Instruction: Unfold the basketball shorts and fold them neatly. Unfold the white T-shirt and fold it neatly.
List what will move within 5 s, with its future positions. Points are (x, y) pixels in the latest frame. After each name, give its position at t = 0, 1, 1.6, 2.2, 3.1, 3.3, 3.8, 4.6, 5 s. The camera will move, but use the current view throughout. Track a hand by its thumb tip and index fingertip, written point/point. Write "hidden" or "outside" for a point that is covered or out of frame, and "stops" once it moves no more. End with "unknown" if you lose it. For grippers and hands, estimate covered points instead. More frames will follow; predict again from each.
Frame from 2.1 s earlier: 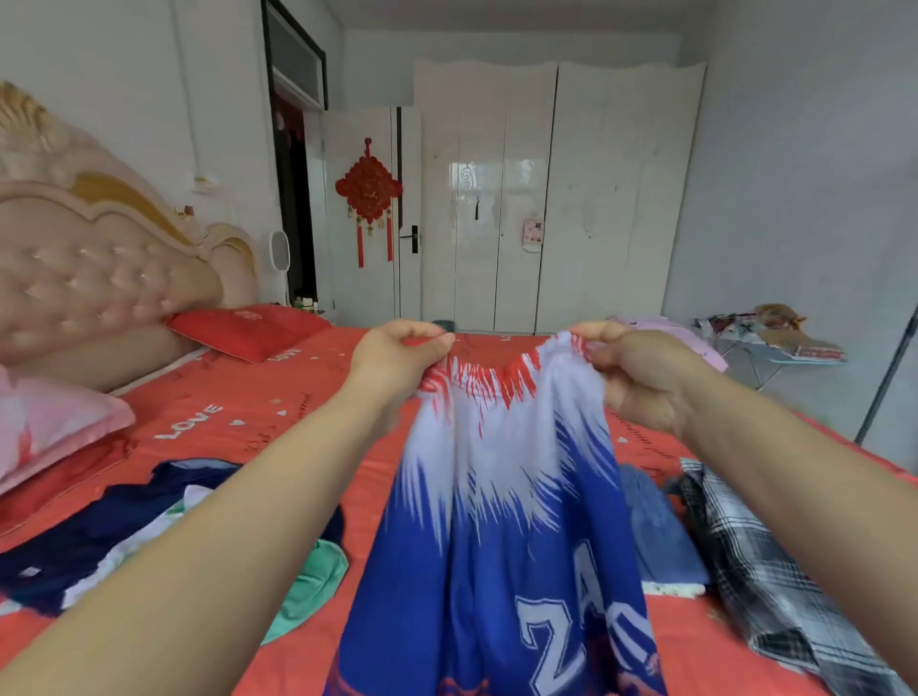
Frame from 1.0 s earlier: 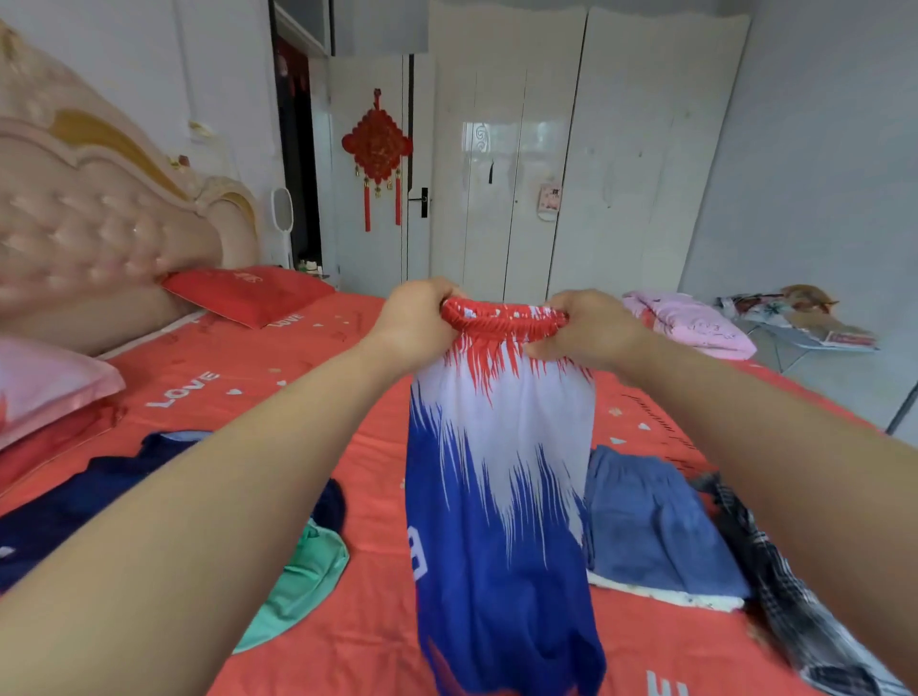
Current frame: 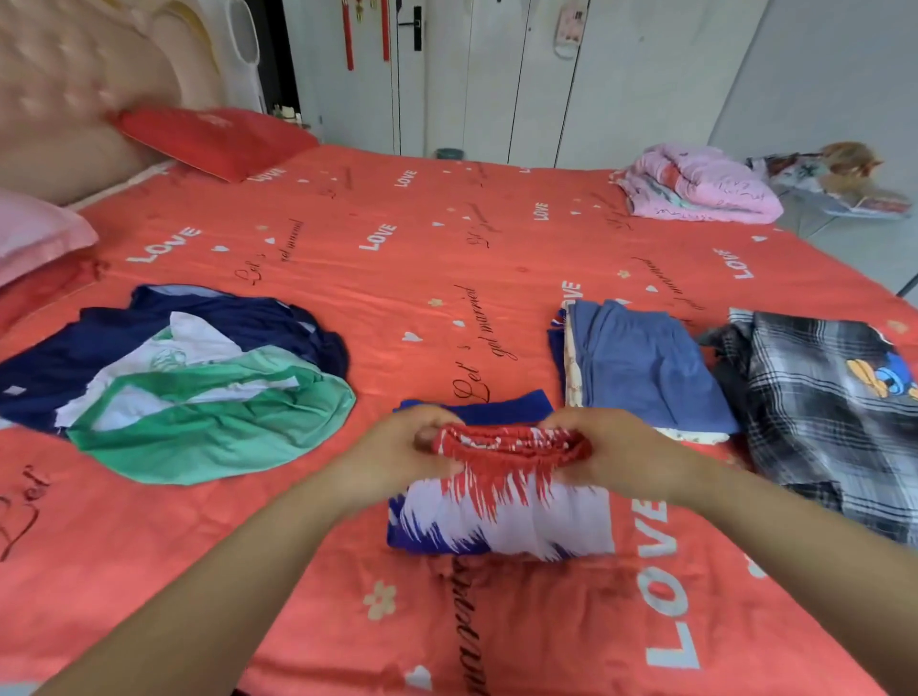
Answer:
blue, white and red basketball shorts: (502, 495) (536, 438) (622, 385) (643, 366) stops
white and green T-shirt: (201, 405) (201, 405) (201, 405) (201, 405) (247, 416) (287, 426) (436, 524) (496, 536) (477, 543)
left hand: (456, 472)/(468, 439) (484, 403)/(476, 366) (617, 368)/(606, 330) (532, 402)/(534, 368) (259, 445)/(254, 452) (313, 424)/(310, 435) (394, 481)/(369, 446) (390, 476)/(371, 447) (370, 469)/(372, 457)
right hand: (558, 476)/(534, 451) (620, 401)/(590, 392) (666, 362)/(669, 335) (576, 391)/(581, 370) (306, 429)/(309, 405) (376, 402)/(348, 383) (525, 484)/(508, 469) (617, 498)/(604, 481) (441, 442)/(410, 404)

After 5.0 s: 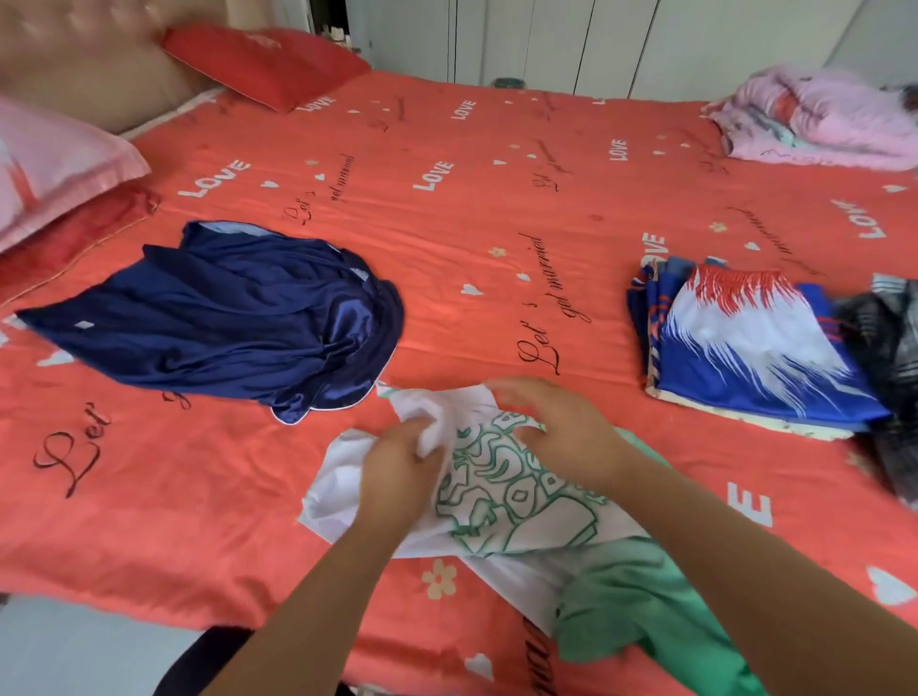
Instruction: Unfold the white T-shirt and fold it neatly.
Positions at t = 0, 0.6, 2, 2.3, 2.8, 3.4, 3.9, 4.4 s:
white and green T-shirt: (531, 517) (589, 517) (757, 340) (615, 377) (543, 424) (527, 466) (528, 463) (536, 457)
left hand: (432, 443)/(434, 429) (456, 487)/(460, 458) unknown
right hand: (517, 422)/(483, 374) (681, 385)/(704, 396) unknown

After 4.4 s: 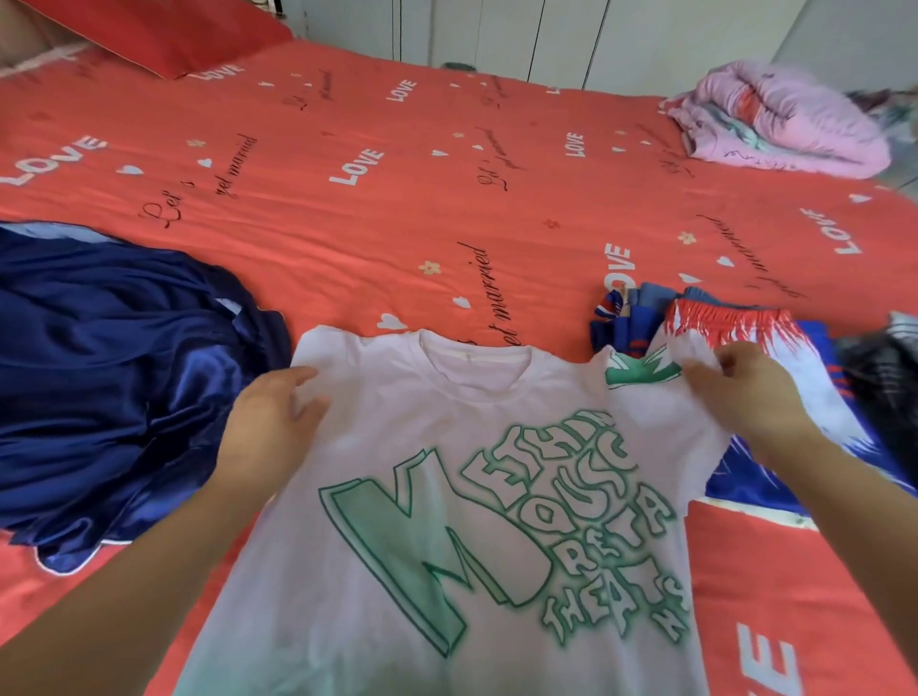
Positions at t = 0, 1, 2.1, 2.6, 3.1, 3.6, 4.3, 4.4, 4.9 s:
white and green T-shirt: (480, 552) (439, 563) (472, 578) (467, 606) outside outside (506, 639) (498, 557) (494, 529)
left hand: (319, 398)/(311, 375) (274, 444)/(272, 483) (407, 460)/(416, 416) (322, 559)/(301, 477) outside outside (218, 407)/(232, 399) (263, 379)/(270, 362) (309, 568)/(284, 549)
right hand: (686, 349)/(703, 378) (551, 494)/(540, 463) (558, 483)/(545, 455) (622, 625)/(636, 542) outside outside (836, 479)/(833, 479) (768, 437)/(758, 434) (679, 620)/(689, 642)

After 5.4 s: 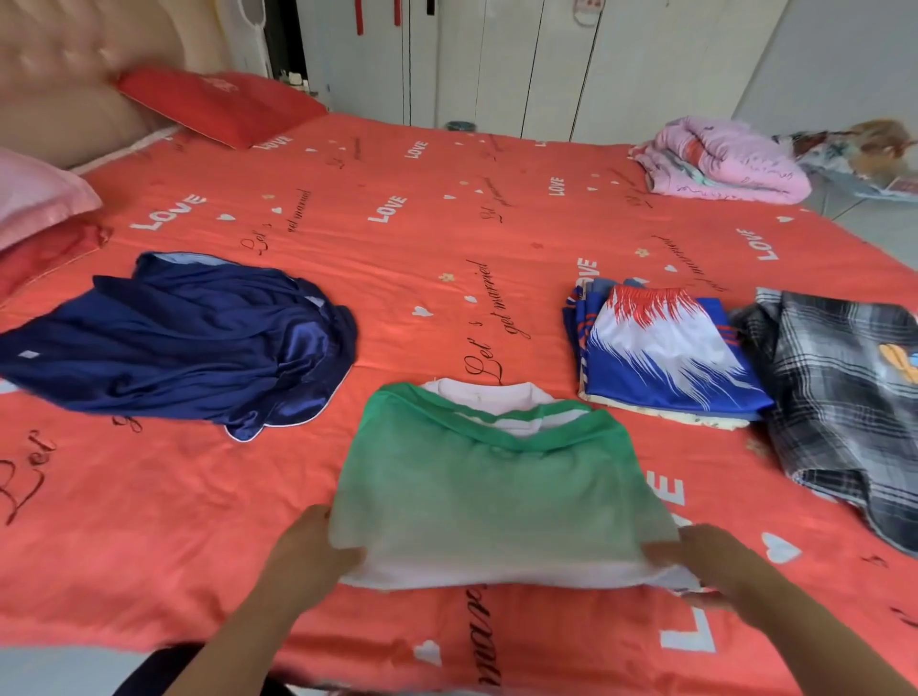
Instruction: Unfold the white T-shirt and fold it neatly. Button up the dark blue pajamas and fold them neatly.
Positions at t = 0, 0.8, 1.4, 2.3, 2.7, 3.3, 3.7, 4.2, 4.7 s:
white and green T-shirt: (499, 495) (505, 483) (503, 496) (401, 490) (425, 476) (709, 391) (716, 279) (665, 332) (667, 334)
left hand: (376, 558)/(344, 523) (418, 378)/(417, 371) (476, 450)/(472, 412) (378, 497)/(329, 451) (403, 478)/(401, 446) (650, 349)/(659, 348) (684, 270)/(678, 246) (643, 372)/(639, 332) (471, 372)/(472, 341)
right hand: (650, 545)/(658, 558) (611, 391)/(613, 389) (618, 520)/(621, 527) (460, 518)/(463, 474) (479, 490)/(477, 448) (738, 369)/(723, 335) (751, 284)/(755, 256) (667, 368)/(673, 344) (516, 367)/(516, 336)

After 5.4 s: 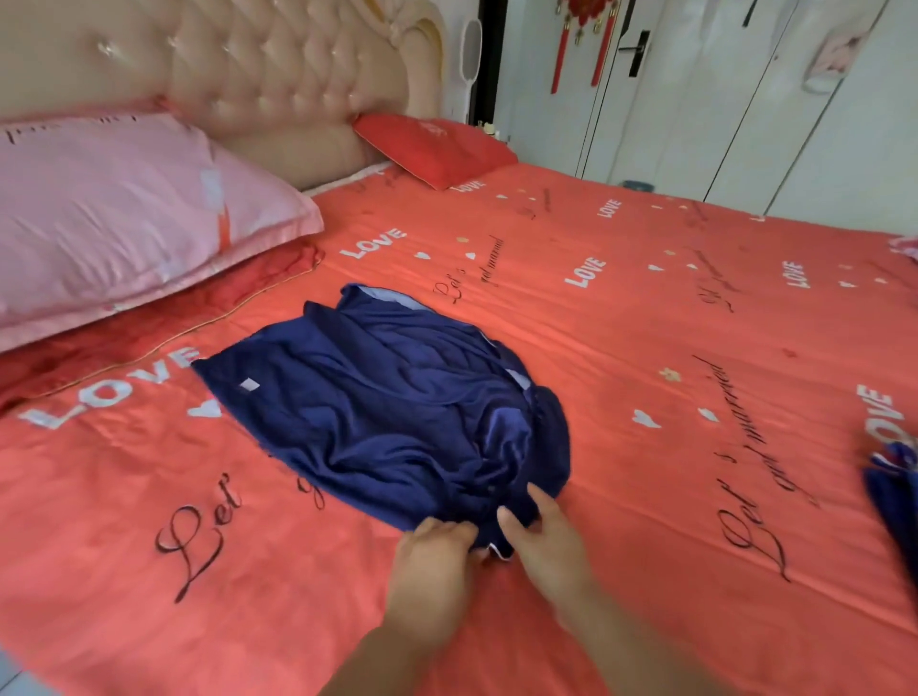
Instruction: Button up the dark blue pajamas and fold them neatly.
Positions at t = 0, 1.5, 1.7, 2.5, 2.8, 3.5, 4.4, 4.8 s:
dark blue satin pajama top: (402, 409) outside outside outside outside hidden outside outside
left hand: (488, 535)/(474, 536) (769, 604)/(776, 585) outside/(838, 686) outside outside unknown
right hand: (498, 516)/(521, 483) outside outside outside outside unknown

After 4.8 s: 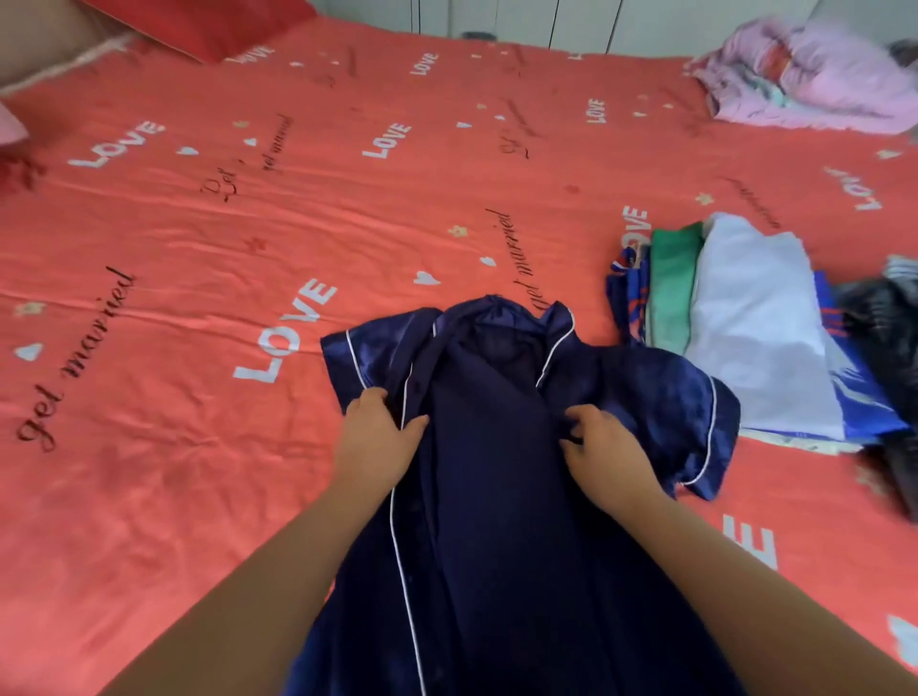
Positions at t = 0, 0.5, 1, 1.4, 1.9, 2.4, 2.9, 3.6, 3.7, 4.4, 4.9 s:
dark blue satin pajama top: (509, 502) (507, 466) (526, 467) (527, 485) (541, 549) (545, 568) (567, 630) (552, 635) (550, 630) (553, 616) (549, 596)
left hand: (422, 418)/(390, 397) (442, 361)/(445, 375) (512, 422)/(498, 378) (510, 469)/(491, 434) (544, 578)/(527, 517) outside outside outside outside outside outside
right hand: (564, 442)/(567, 411) (537, 384)/(539, 383) (539, 425)/(542, 383) (565, 452)/(569, 412) (719, 616)/(698, 572) outside/(699, 685) outside outside outside outside outside

